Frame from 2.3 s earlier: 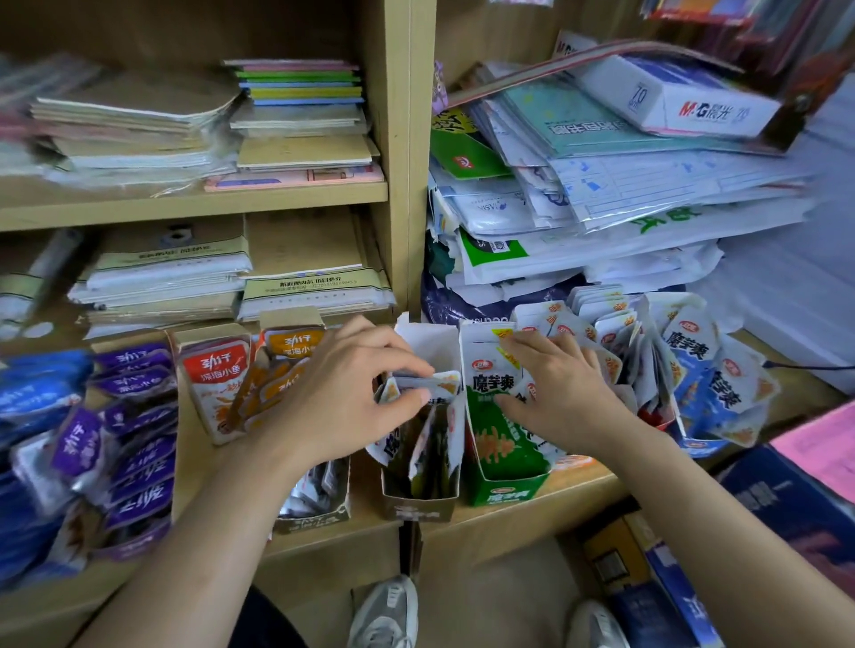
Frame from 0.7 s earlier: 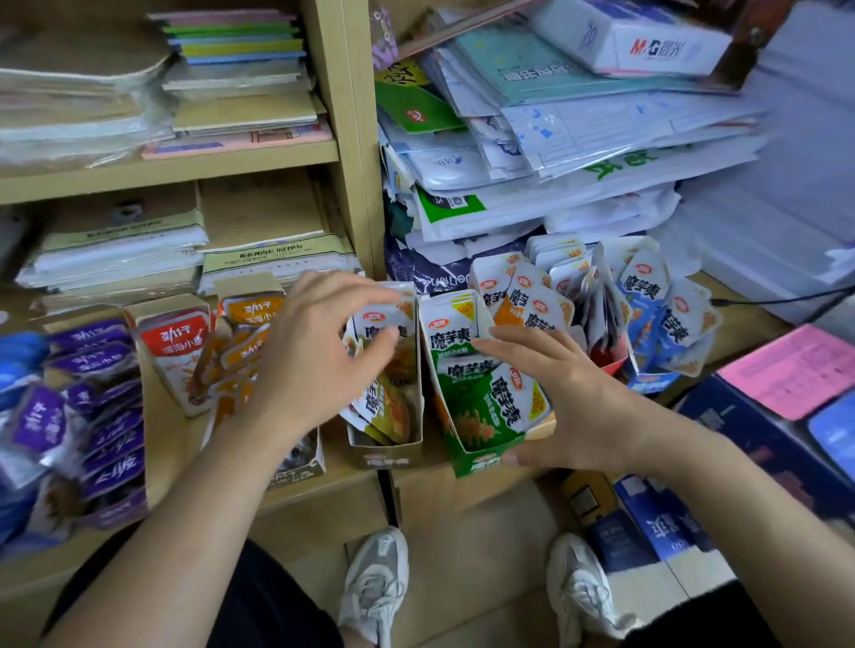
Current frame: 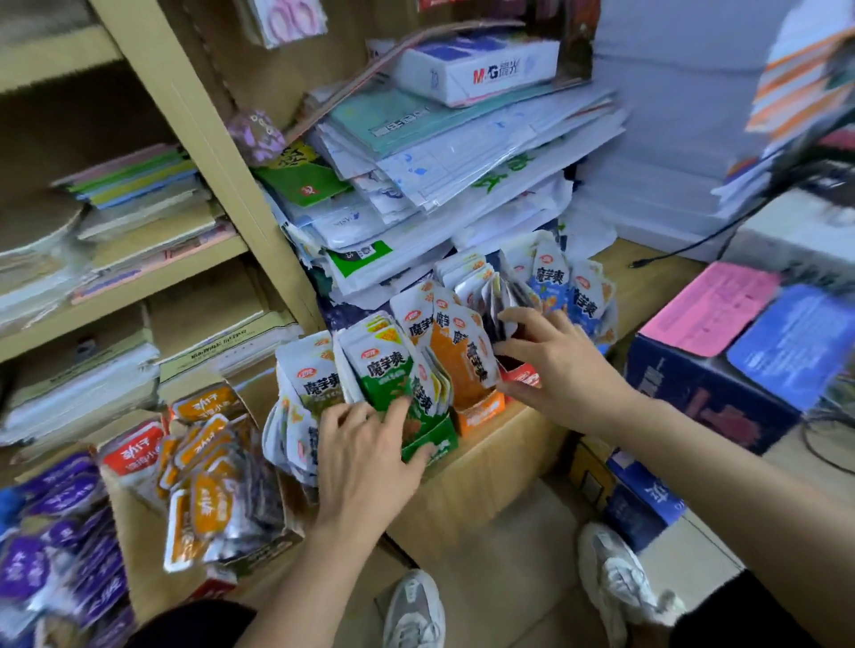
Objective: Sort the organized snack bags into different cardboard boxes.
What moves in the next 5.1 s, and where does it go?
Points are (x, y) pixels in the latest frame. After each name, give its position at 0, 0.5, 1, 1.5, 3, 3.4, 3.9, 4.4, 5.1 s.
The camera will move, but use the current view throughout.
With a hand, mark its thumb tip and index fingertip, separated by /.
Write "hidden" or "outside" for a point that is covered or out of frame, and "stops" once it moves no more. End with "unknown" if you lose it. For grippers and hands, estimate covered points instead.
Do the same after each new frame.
bunch of green and white snack bags: (393, 374) (362, 350) stops
bunch of orange and white snack bags: (452, 345) (457, 344) (452, 343) (456, 353) (449, 356) (452, 360) (463, 362) (490, 369) (487, 372)
bunch of red and white snack bags: (494, 305) (486, 294) (485, 295) (471, 286) (465, 278) (465, 278) (465, 278) (486, 288) (500, 288)
left hand: (438, 445)/(407, 396) (498, 361)/(489, 291) (435, 345)/(440, 346) (456, 331)/(429, 261) (411, 310)/(419, 315) (419, 365)/(433, 360) (463, 317)/(472, 293) (518, 368)/(507, 329) (510, 367)/(525, 332)
right hand: (497, 388)/(487, 344) (503, 387)/(479, 365) (485, 339)/(485, 304) (467, 353)/(468, 309) (477, 389)/(468, 385) (477, 389)/(473, 383) (484, 353)/(486, 319) (508, 347)/(485, 293) (537, 313)/(518, 281)

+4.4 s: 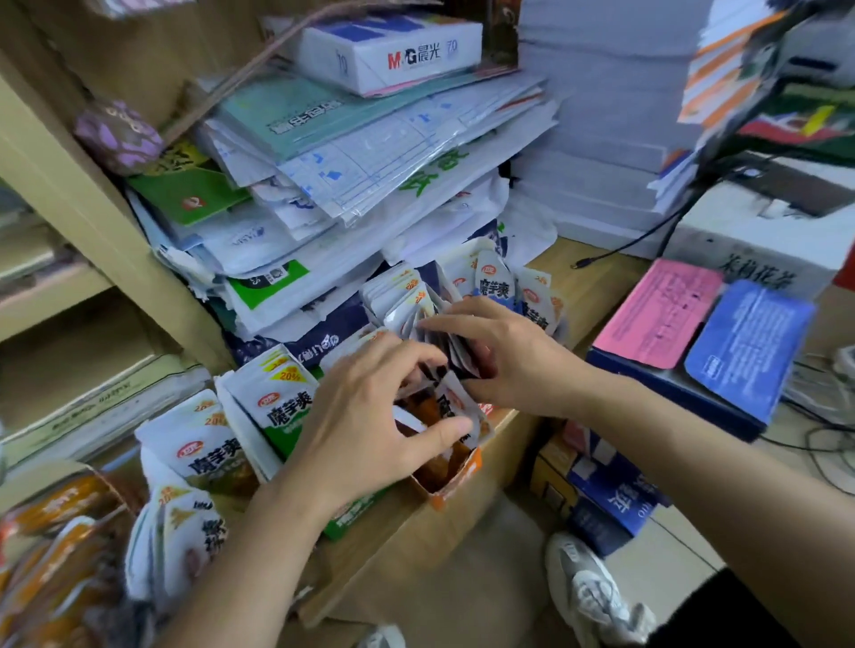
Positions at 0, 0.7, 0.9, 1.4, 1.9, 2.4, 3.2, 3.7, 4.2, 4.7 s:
bunch of red and white snack bags: (421, 321) (436, 319) (434, 321) (446, 338) (447, 353) stops
bunch of blue and white konjac snack bags: (508, 287) (508, 287) (508, 287) (508, 287) (513, 302) (515, 318) (485, 316) (480, 322) (490, 323) (491, 321)
left hand: (468, 422)/(450, 369) (458, 417)/(473, 368) (453, 424)/(472, 392) (419, 395)/(409, 309) (462, 376)/(469, 298) (501, 292)/(513, 257) (474, 295)/(466, 253) (476, 299)/(462, 290) (482, 289)/(482, 295) (475, 282)/(479, 288)
right hand: (455, 383)/(422, 321) (484, 341)/(459, 303) (462, 380)/(434, 290) (487, 360)/(467, 337) (535, 311)/(524, 273) (529, 352)/(514, 337) (515, 372)/(492, 350) (509, 374)/(488, 357) (516, 373)/(500, 364) (520, 361)/(507, 352)

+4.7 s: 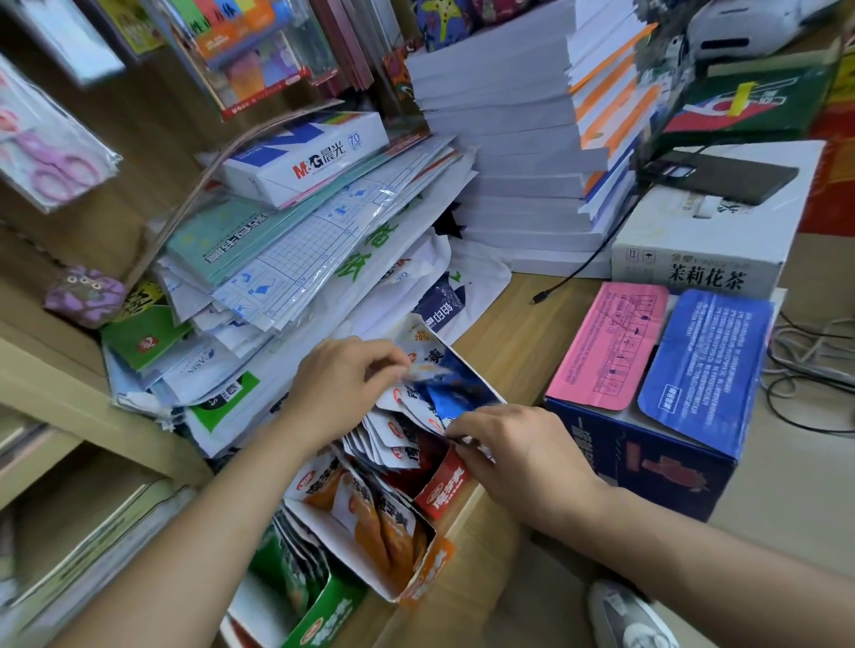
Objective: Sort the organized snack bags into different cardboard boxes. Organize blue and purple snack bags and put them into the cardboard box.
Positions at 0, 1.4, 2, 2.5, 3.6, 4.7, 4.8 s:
left hand: (403, 365)/(408, 369) (390, 603)/(377, 569) outside outside outside outside outside
right hand: (454, 441)/(444, 432) (410, 428)/(418, 330) outside outside outside outside outside

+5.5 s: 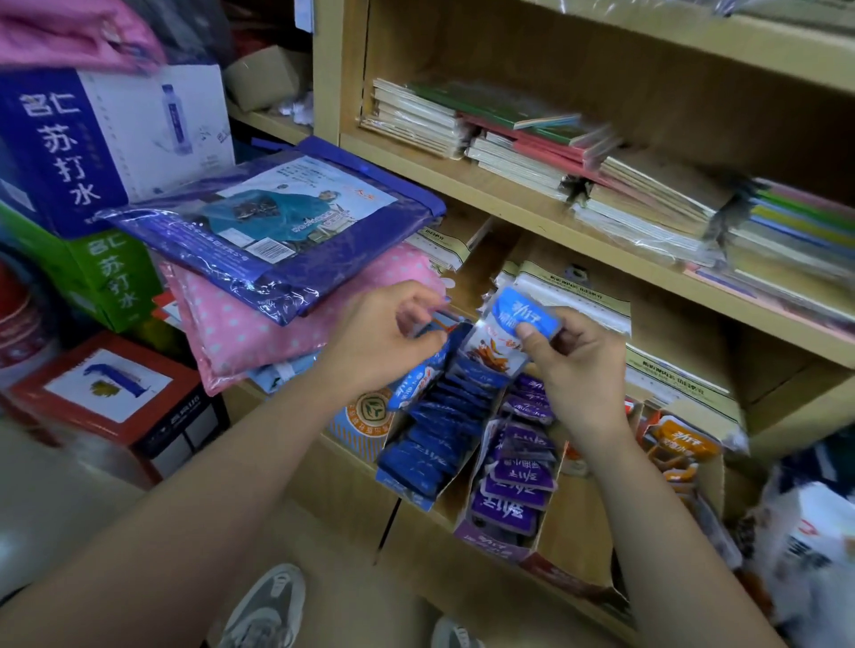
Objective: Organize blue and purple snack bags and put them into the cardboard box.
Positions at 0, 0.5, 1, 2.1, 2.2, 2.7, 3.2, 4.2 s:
blue and white fish snack packet: (505, 334) (485, 357) (481, 355) (481, 355) (481, 355) hidden hidden hidden
blue and white fish snack packet: (417, 378) (418, 362) (446, 320) (558, 288) (535, 305) (499, 337) (520, 345) hidden
blue and white fish snack packet: hidden hidden (432, 366) (423, 292) (418, 288) (439, 318) (483, 330) (478, 353)
left hand: (443, 335)/(444, 305) (412, 343)/(404, 348) (442, 305)/(443, 302) (408, 273)/(399, 275) (400, 267)/(392, 267) (419, 287)/(416, 286) (465, 303)/(468, 301) (454, 371)/(458, 365)
right hand: (523, 325)/(524, 311) (513, 349)/(506, 330) (499, 354)/(505, 305) (564, 301)/(579, 278) (545, 316)/(555, 289) (507, 344)/(515, 316) (500, 345)/(505, 321) (514, 359)/(506, 350)

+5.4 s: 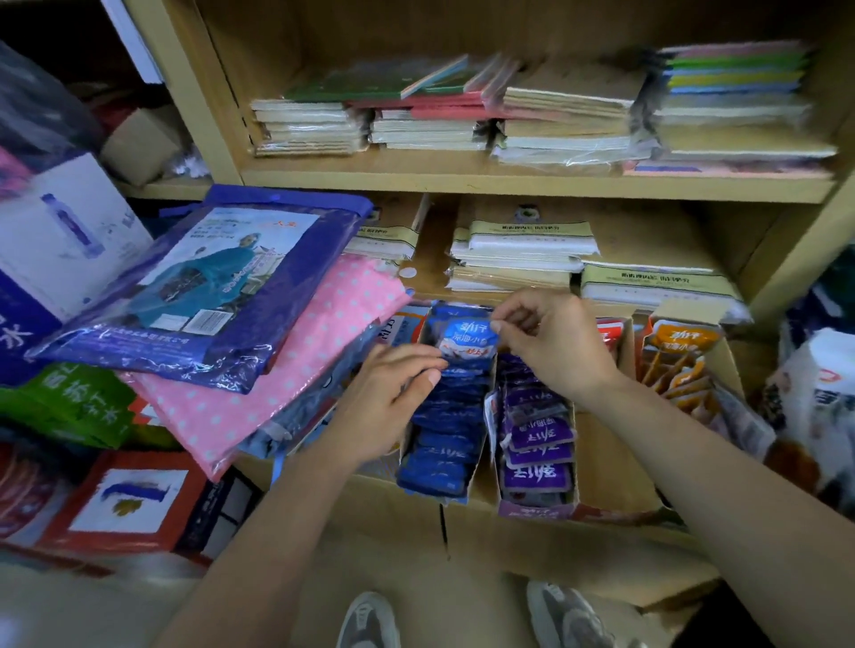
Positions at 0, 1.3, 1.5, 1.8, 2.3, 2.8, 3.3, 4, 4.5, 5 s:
blue and white fish snack packet: (466, 343) (456, 334) (447, 334) stops
left hand: (435, 369)/(446, 364) (431, 355)/(434, 349) (431, 344)/(429, 340) (432, 347)/(429, 341) (422, 374)/(412, 369) (431, 385)/(434, 378) (420, 365)/(417, 364) (421, 368)/(409, 368) (431, 406)/(430, 404) (430, 394)/(422, 388)
right hand: (497, 323)/(491, 321) (487, 338)/(471, 309) (486, 349)/(461, 325) (493, 401)/(481, 398) (472, 375)/(468, 358) (474, 361)/(472, 357) (459, 359)/(451, 329) (457, 385)/(433, 331) (469, 385)/(450, 352) (457, 401)/(444, 342)

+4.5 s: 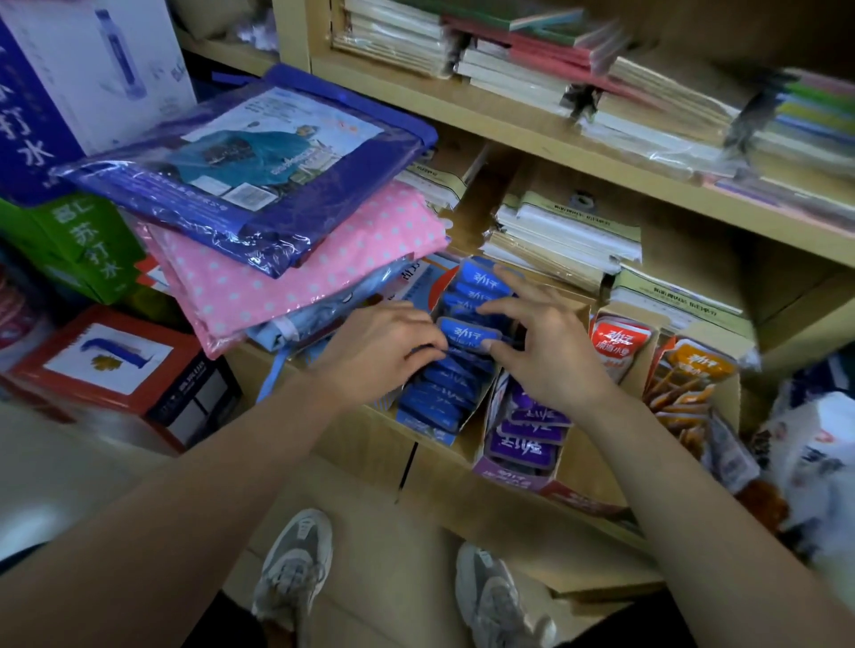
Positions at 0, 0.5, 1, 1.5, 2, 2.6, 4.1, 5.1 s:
blue cardboard box of blue snack packets: (454, 361) (454, 361) (454, 361) (454, 361) (454, 361) (454, 361) (461, 342) (465, 338)
left hand: (444, 351)/(442, 351) (447, 340)/(442, 331) (439, 384)/(446, 358) (441, 335)/(440, 333) (431, 372)/(438, 374) (433, 373)/(430, 364) (448, 392)/(425, 297) (441, 390)/(442, 319)
right hand: (486, 343)/(477, 306) (472, 354)/(475, 295) (478, 351)/(476, 296) (472, 360)/(478, 286) (474, 354)/(479, 286) (464, 379)/(470, 335) (486, 377)/(492, 349) (478, 424)/(499, 385)

